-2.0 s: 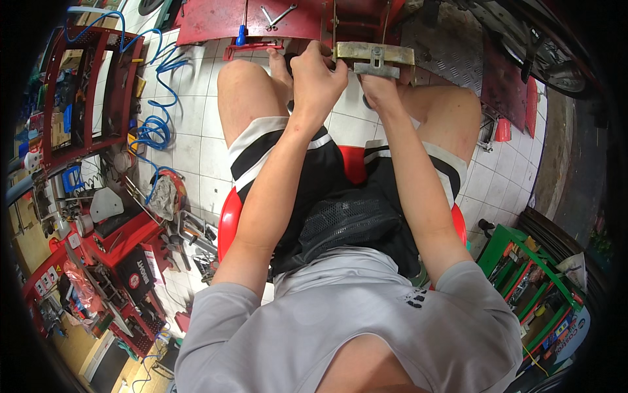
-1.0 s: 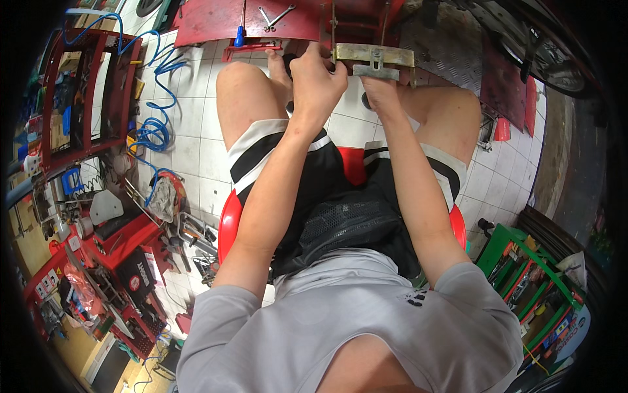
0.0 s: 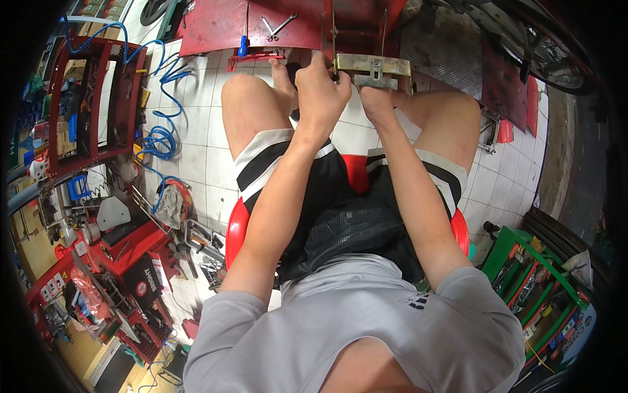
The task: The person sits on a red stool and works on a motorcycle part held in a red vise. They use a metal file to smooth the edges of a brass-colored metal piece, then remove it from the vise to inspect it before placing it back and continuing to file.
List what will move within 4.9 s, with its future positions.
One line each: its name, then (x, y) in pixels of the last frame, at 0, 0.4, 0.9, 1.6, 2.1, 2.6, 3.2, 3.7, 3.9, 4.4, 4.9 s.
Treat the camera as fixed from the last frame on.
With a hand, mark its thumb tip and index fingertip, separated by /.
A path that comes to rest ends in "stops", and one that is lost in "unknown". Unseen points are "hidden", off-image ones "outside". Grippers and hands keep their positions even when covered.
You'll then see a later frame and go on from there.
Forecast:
right hand: (351, 76)/(358, 60) (353, 77)/(357, 64) (350, 74)/(355, 61) (373, 66)/(355, 62) (353, 85)/(354, 70) (350, 77)/(359, 60) (353, 77)/(358, 62) (354, 83)/(359, 60) (355, 84)/(356, 61) (352, 83)/(352, 62) (348, 81)/(347, 72)

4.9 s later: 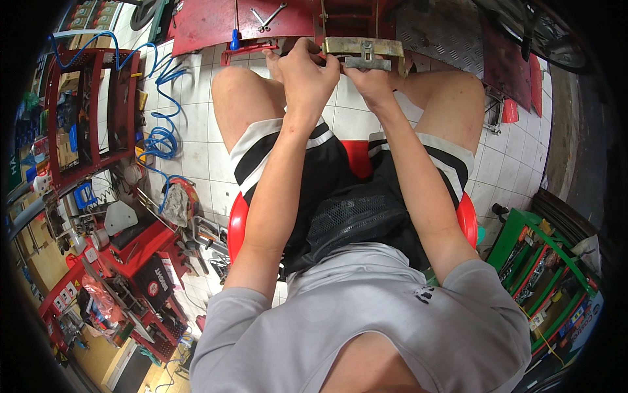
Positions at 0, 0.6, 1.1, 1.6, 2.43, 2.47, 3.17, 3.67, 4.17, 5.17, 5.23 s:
left hand: (328, 55)/(319, 53) (334, 59)/(321, 53) (330, 51)/(323, 56) (331, 52)/(325, 57) (329, 51)/(322, 57) (330, 51)/(323, 57) (330, 51)/(323, 58) (332, 57)/(325, 60) (315, 50)/(318, 52) (319, 52)/(323, 52) (317, 56)/(322, 53)
right hand: (342, 65)/(340, 55) (340, 55)/(338, 47) (341, 61)/(332, 55) (340, 56)/(332, 51) (333, 50)/(328, 48) (332, 50)/(328, 48) (332, 52)/(329, 50) (332, 48)/(332, 52) (331, 51)/(328, 50) (336, 54)/(332, 56) (339, 60)/(334, 64)

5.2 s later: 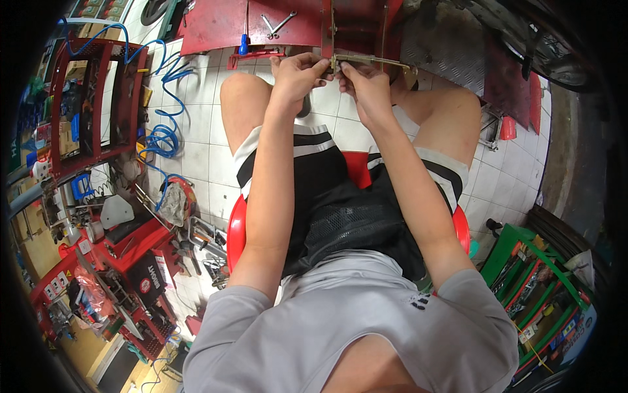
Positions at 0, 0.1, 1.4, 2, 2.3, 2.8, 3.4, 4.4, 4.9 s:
brass-colored metal bracket: (373, 59) (374, 59) (374, 73) (374, 73) (374, 73) (372, 77) (379, 62) stops
curved brass link arm: (384, 34) (384, 34) (384, 34) (384, 34) (384, 34) (384, 34) (384, 34) (391, 44) (391, 47)
left hand: (325, 63)/(329, 64) (324, 67)/(328, 65) (373, 135)/(375, 131) (376, 154)/(377, 144) (376, 153)/(377, 143) (385, 95)/(378, 91) (393, 75)/(404, 83) (404, 73)/(411, 71) (412, 77)/(414, 73)
right hand: (342, 67)/(337, 68) (344, 73)/(339, 76) (428, 60)/(432, 62) (398, 47)/(398, 41) (396, 48)/(399, 42) (410, 52)/(414, 55) (433, 74)/(429, 70) (425, 77)/(422, 69) (425, 75)/(422, 68)

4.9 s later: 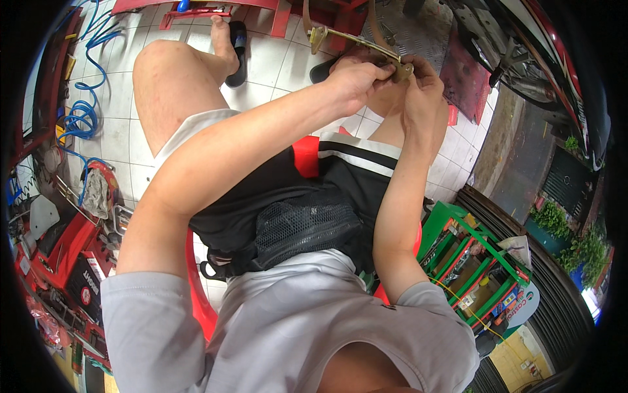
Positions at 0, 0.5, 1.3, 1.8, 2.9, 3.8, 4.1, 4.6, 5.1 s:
brass-colored metal bracket: (359, 41) (360, 41) (360, 41) (360, 40) (359, 43) (366, 43) (368, 42) (341, 24) (328, 39)
small steel bolt: hidden hidden hidden hidden hidden hidden hidden (369, 53) (360, 63)
curved brass link arm: (376, 29) (377, 30) (380, 33) (381, 33) (376, 31) (381, 27) (381, 22) (359, 21) (346, 34)
left hand: (391, 67)/(393, 62) (390, 65)/(392, 61) (390, 68)/(394, 59) (389, 69)/(391, 58) (384, 64)/(389, 60) (394, 64)/(401, 56) (399, 62)/(405, 56) (355, 60)/(365, 40) (335, 58)/(342, 34)
right hand: (403, 67)/(402, 59) (404, 66)/(403, 57) (408, 64)/(409, 50) (404, 65)/(408, 53) (397, 68)/(399, 58) (409, 71)/(410, 59) (406, 76)/(409, 59) (368, 61)/(373, 44) (362, 69)/(363, 57)

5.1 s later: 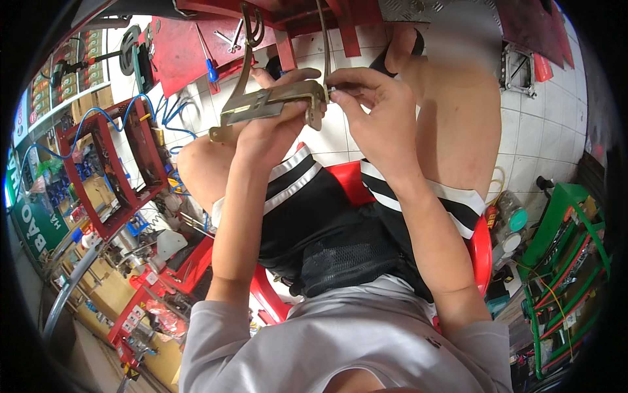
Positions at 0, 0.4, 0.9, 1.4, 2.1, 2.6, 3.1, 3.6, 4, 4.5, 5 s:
brass-colored metal bracket: (269, 100) (274, 100) (273, 101) (275, 99) (279, 102) (283, 104) stops
small steel bolt: (333, 89) (328, 91) (334, 92) (335, 91) (346, 91) (344, 91) (340, 87) (338, 85) hidden hidden hidden
left hand: (300, 103)/(306, 63) (298, 137)/(302, 74) (318, 128)/(259, 66) (326, 121)/(261, 66) (312, 111)/(314, 65) (320, 111)/(280, 71) (319, 106)/(289, 68) (311, 104)/(294, 67) (311, 104)/(279, 74) (312, 101)/(300, 65) (313, 103)/(299, 66)
right hand: (339, 94)/(332, 79) (338, 92)/(330, 82) (346, 89)/(336, 80) (349, 89)/(341, 81) (350, 86)/(336, 86) (348, 80)/(331, 79) (344, 85)/(334, 77) (344, 82)/(342, 82) (342, 81)/(341, 83) (346, 84)/(343, 84) (343, 85)/(341, 91)

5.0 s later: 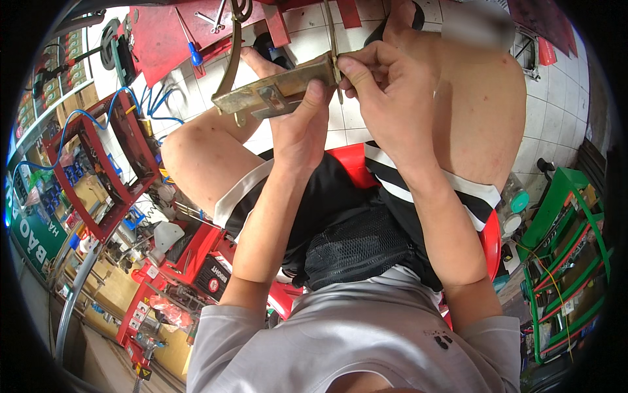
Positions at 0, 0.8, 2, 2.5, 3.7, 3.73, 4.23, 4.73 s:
brass-colored metal bracket: (275, 90) (277, 91) (284, 57) hidden (290, 51) (291, 52) (313, 45) (323, 42)
curved brass link arm: (332, 32) (330, 30) (319, 5) outside outside outside stops
left hand: (311, 84)/(291, 42) (324, 84)/(271, 49) outside outside (282, 9)/(284, 9) (283, 9)/(286, 9) (294, 19)/(295, 23) (304, 32)/(302, 37)
right hand: (346, 63)/(343, 69) (348, 86)/(352, 80) (304, 55)/(316, 32) (300, 72)/(296, 80) (343, 53)/(351, 41) (343, 54)/(352, 41) (351, 48)/(359, 36) (354, 43)/(362, 34)

